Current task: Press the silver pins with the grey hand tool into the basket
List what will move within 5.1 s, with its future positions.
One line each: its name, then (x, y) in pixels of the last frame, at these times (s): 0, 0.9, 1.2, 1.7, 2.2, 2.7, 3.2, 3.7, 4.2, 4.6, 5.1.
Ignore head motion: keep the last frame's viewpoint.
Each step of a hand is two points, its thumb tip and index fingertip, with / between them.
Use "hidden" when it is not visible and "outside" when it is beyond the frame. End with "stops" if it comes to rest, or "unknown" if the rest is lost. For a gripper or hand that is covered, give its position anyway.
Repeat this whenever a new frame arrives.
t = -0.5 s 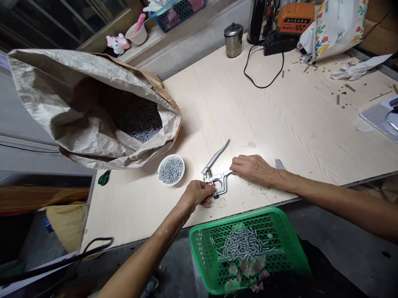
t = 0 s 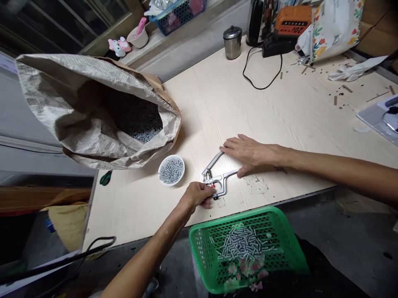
grey hand press pliers: (218, 177) (218, 178) (217, 178) (217, 180) (217, 180) (225, 176) (217, 178) (216, 190) (214, 185) (214, 176) (214, 178)
silver pin: hidden (214, 194) (214, 193) (213, 194) (213, 194) (213, 198) (213, 203) (214, 207) hidden hidden hidden
left hand: (218, 189)/(211, 196) (213, 188)/(209, 202) (216, 190)/(212, 199) (217, 190)/(211, 199) (216, 190)/(214, 198) (231, 185)/(224, 164) (234, 175)/(230, 177) (202, 183)/(202, 177) (193, 201)/(196, 204) (205, 204)/(210, 204) (174, 176)/(177, 173)
right hand: (238, 175)/(223, 153) (238, 173)/(227, 158) (239, 175)/(227, 157) (237, 178)/(223, 158) (238, 179)/(225, 158) (237, 179)/(231, 167) (236, 171)/(238, 172) (232, 187)/(226, 178) (225, 180)/(225, 182) (226, 173)/(224, 175) (225, 175)/(224, 176)

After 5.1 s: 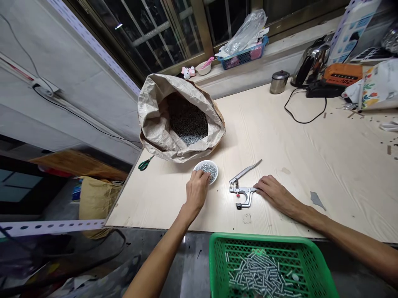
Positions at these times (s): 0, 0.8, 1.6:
left hand: (208, 176)/(210, 175) (208, 172)/(211, 174) (235, 195)/(231, 197)

